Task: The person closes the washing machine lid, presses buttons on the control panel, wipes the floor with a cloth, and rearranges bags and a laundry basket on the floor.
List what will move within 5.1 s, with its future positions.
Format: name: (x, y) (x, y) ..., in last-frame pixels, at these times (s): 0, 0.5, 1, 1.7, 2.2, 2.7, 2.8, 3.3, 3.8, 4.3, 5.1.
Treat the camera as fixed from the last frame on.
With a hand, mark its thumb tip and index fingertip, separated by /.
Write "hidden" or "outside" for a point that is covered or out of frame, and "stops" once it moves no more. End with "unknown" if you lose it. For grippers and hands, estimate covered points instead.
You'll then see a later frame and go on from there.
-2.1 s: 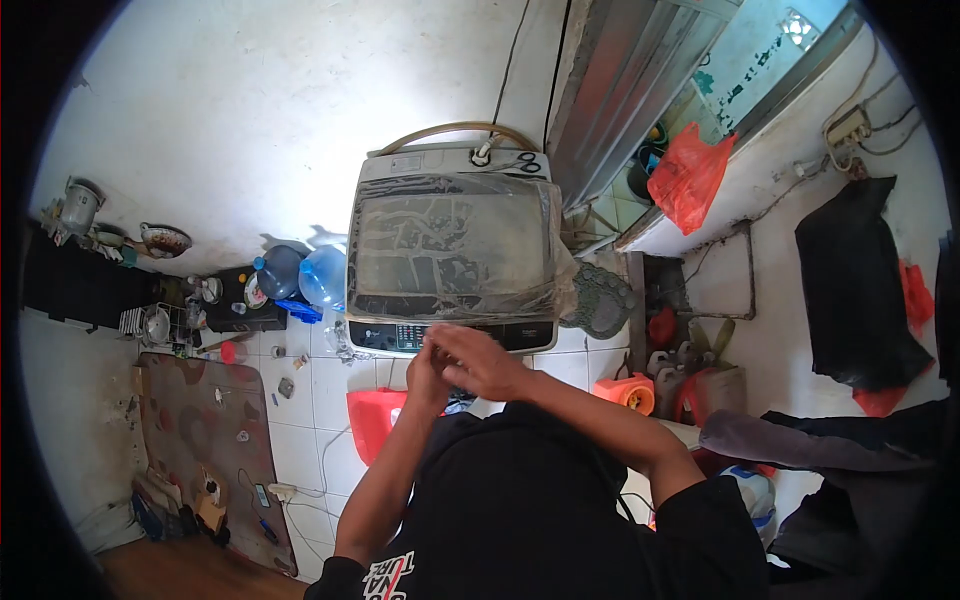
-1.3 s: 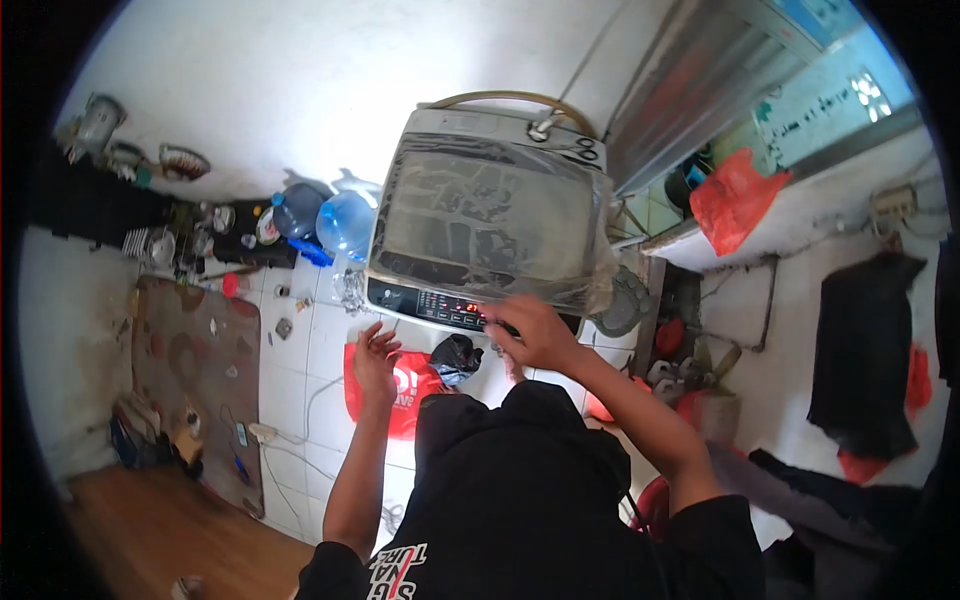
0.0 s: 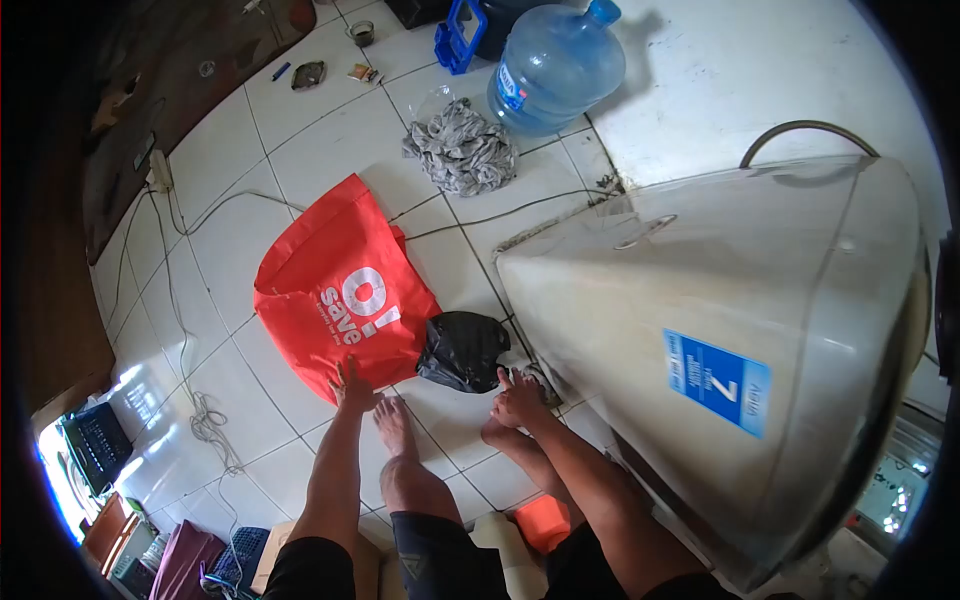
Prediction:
red fabric shopping bag: (345, 294) (359, 323) hidden hidden hidden (43, 367) (56, 339) hidden hidden (93, 396) hidden
small black plastic bag: (463, 351) (457, 360) outside hidden hidden hidden hidden hidden hidden (123, 135) (122, 196)
left hand: (383, 395)/(367, 383) (352, 379)/(360, 360) unknown
right hand: (495, 410)/(499, 401) (475, 407)/(475, 399) unknown

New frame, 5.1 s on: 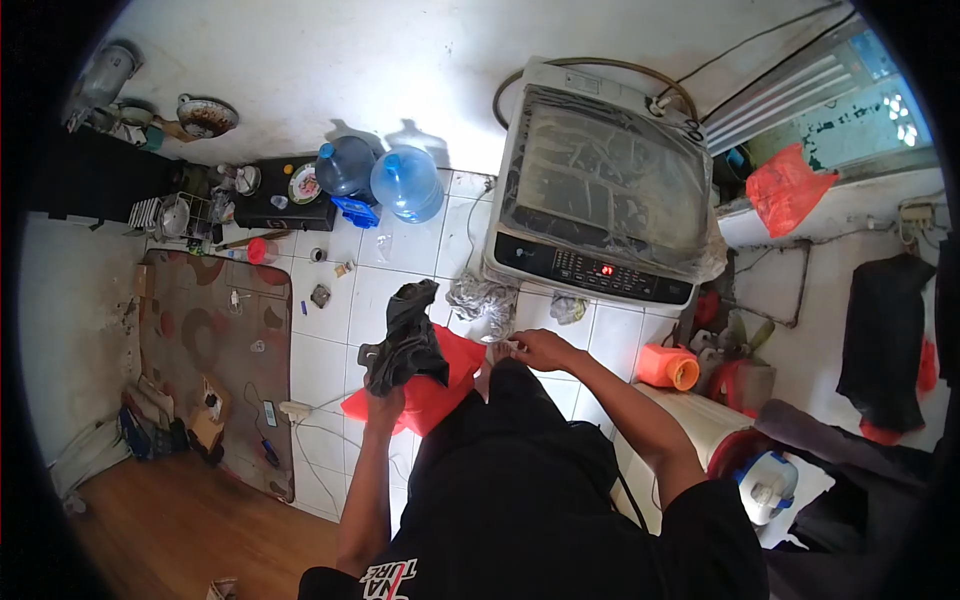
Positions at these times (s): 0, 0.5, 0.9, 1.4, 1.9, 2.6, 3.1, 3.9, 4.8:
red fabric shopping bag: (429, 387) (395, 312) (366, 288) (401, 283) (401, 283) (402, 282) (399, 273) (399, 282) (399, 284)
small black plastic bag: (405, 342) (385, 282) (384, 268) (387, 268) (380, 255) (377, 259) (379, 256) (368, 277) (379, 261)
grey patterned floor cloth: (483, 301) (483, 301) (483, 301) (479, 301) (515, 318) (477, 296) (445, 250) (457, 220) (460, 302)
left hand: (399, 364)/(402, 349) (367, 306)/(371, 295) (372, 281)/(376, 268) (374, 261)/(381, 255) (362, 250)/(366, 238) (362, 250)/(365, 245) (371, 252)/(372, 250) (358, 253)/(365, 252) (367, 256)/(370, 248)
right hand: (514, 351)/(510, 338) (495, 333)/(505, 325) (477, 334)/(496, 326) (481, 304)/(509, 301) (532, 323)/(536, 327) (463, 298)/(475, 298) (432, 255)/(439, 239) (449, 217)/(451, 203) (461, 317)/(466, 299)

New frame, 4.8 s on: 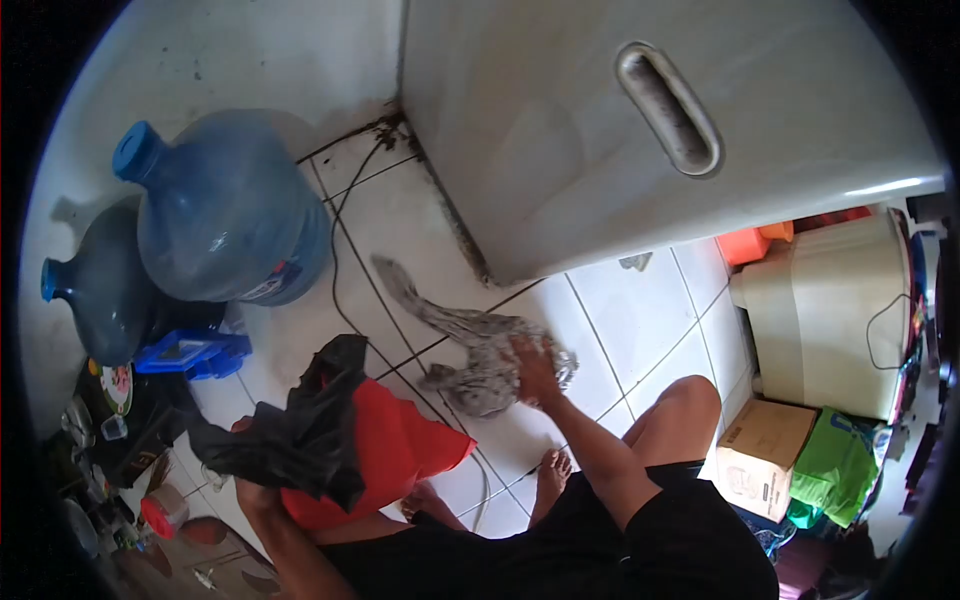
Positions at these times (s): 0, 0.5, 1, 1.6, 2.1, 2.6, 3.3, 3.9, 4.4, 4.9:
red fabric shopping bag: (384, 447) (399, 448) (412, 446) (413, 427) (381, 456) (380, 450) outside hidden hidden hidden
small black plastic bag: (297, 435) (299, 454) (309, 443) (324, 432) (327, 497) (282, 438) (701, 569) hidden hidden hidden
grey patterned floor cloth: (492, 360) (609, 283) (654, 359) (443, 314) (380, 194) (401, 256) (692, 390) hidden hidden hidden
left hand: (264, 450)/(256, 422) (275, 441)/(267, 422) (289, 440)/(280, 421) (280, 419)/(276, 396) (266, 477)/(261, 455) (259, 463)/(242, 424) outside unknown
right hand: (514, 382)/(499, 347) (628, 280)/(627, 266) (642, 390)/(666, 385) (433, 337)/(443, 301) (359, 181)/(359, 151) (405, 272)/(387, 256) (613, 376)/(587, 336) (857, 506)/(836, 439) (823, 500)/(821, 484) (868, 513)/(851, 512)

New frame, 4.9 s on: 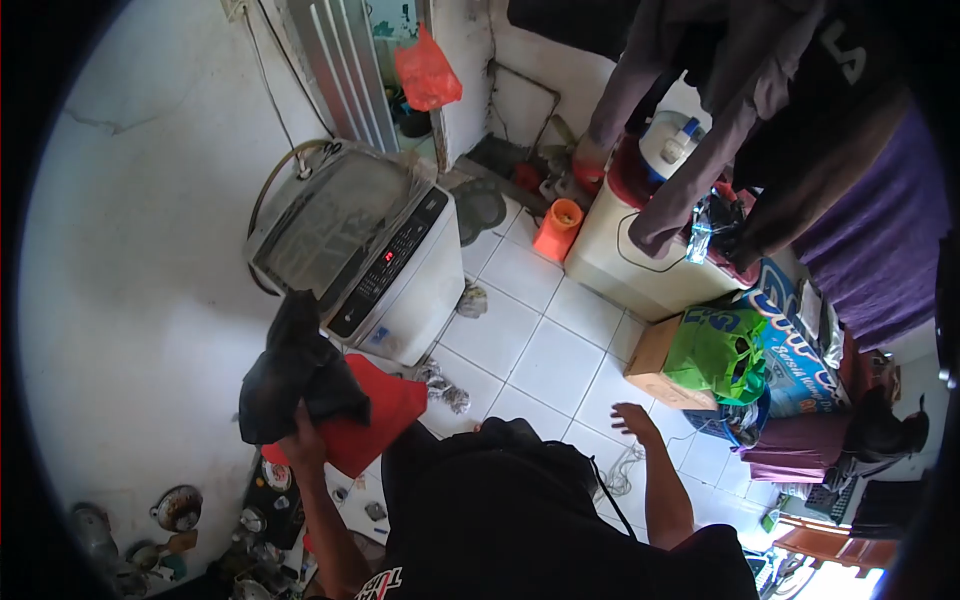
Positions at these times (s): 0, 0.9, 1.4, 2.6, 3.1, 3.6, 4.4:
red fabric shopping bag: (363, 417) (415, 283) (476, 210) (468, 235) (479, 144) (483, 96) (501, 82)
small black plastic bag: (297, 378) (454, 198) (498, 135) (565, 87) (541, 50) (617, 74) (664, 104)
left hand: (296, 398)/(287, 382) (421, 247)/(425, 235) (479, 176)/(474, 170) (454, 240)/(447, 238) (468, 153)/(465, 152) (471, 92)/(470, 97) (489, 74)/(486, 80)
right hand: (616, 401)/(612, 403) (494, 201)/(495, 195) (510, 147)/(509, 144) (572, 90)/(576, 104) (570, 36)/(565, 43) (635, 68)/(632, 73) (682, 96)/(678, 99)

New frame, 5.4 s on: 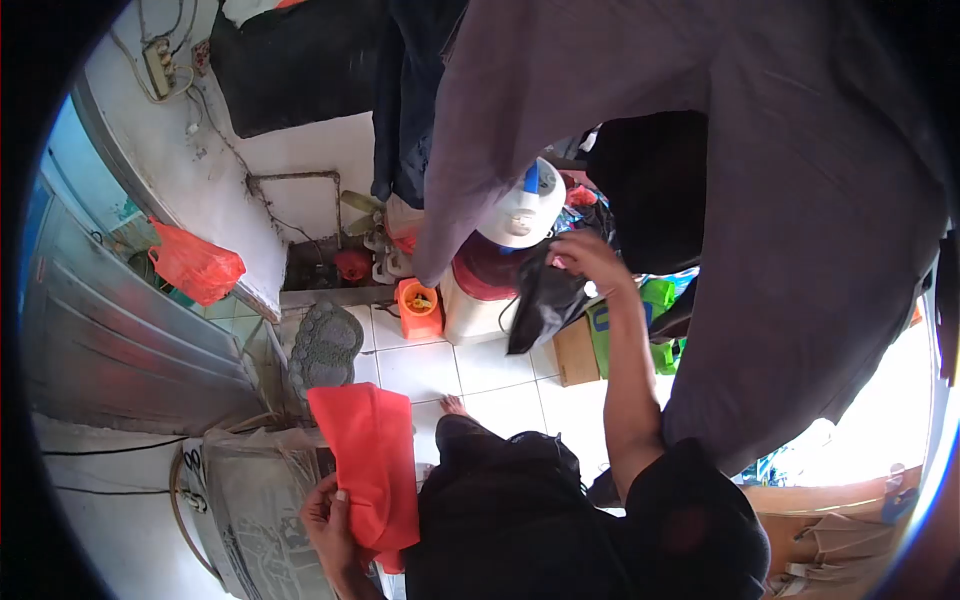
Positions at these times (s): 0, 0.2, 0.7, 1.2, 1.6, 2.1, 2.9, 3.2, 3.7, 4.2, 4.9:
red fabric shopping bag: (372, 465) (393, 477) (398, 445) (375, 483) (308, 497) (268, 501) outside outside outside outside hidden
small black plastic bag: (546, 295) (607, 256) (586, 215) stops
left hand: (342, 488)/(342, 475) (363, 497)/(359, 482) (378, 480)/(369, 468) (350, 552)/(355, 546) (314, 575)/(306, 555) (274, 510)/(260, 482) (263, 54)/(258, 42) (295, 11)/(295, 3) outside/(289, 0) (243, 71)/(233, 55) (370, 577)/(366, 576)
right hand: (555, 241)/(554, 254) (615, 211)/(611, 218) (582, 230)/(590, 228) (424, 390)/(381, 336) (309, 418)/(285, 417) (324, 526)/(233, 492) outside outside (325, 2)/(331, 2) outside (207, 67)/(211, 52)

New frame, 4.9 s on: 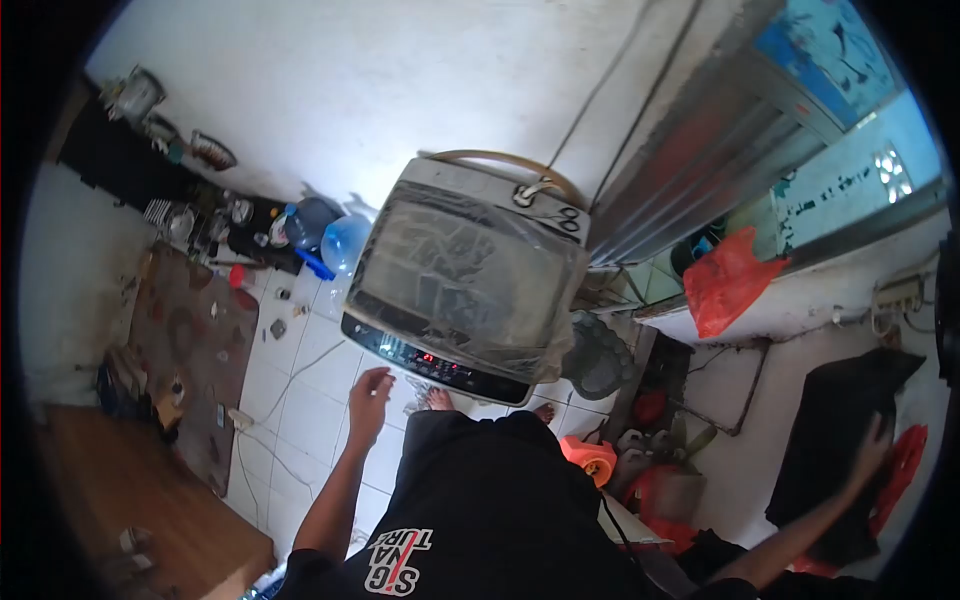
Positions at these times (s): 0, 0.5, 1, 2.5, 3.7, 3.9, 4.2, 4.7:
left hand: (389, 377)/(389, 367) (315, 422)/(313, 414) (460, 531)/(472, 527) (453, 574)/(455, 565) (462, 460)/(462, 449) (406, 429)/(409, 414) (318, 420)/(319, 410) (274, 454)/(274, 445)
right hand: (877, 413)/(886, 411) (494, 325)/(494, 311) (521, 355)/(515, 352) (301, 562)/(300, 563) outside outside outside outside

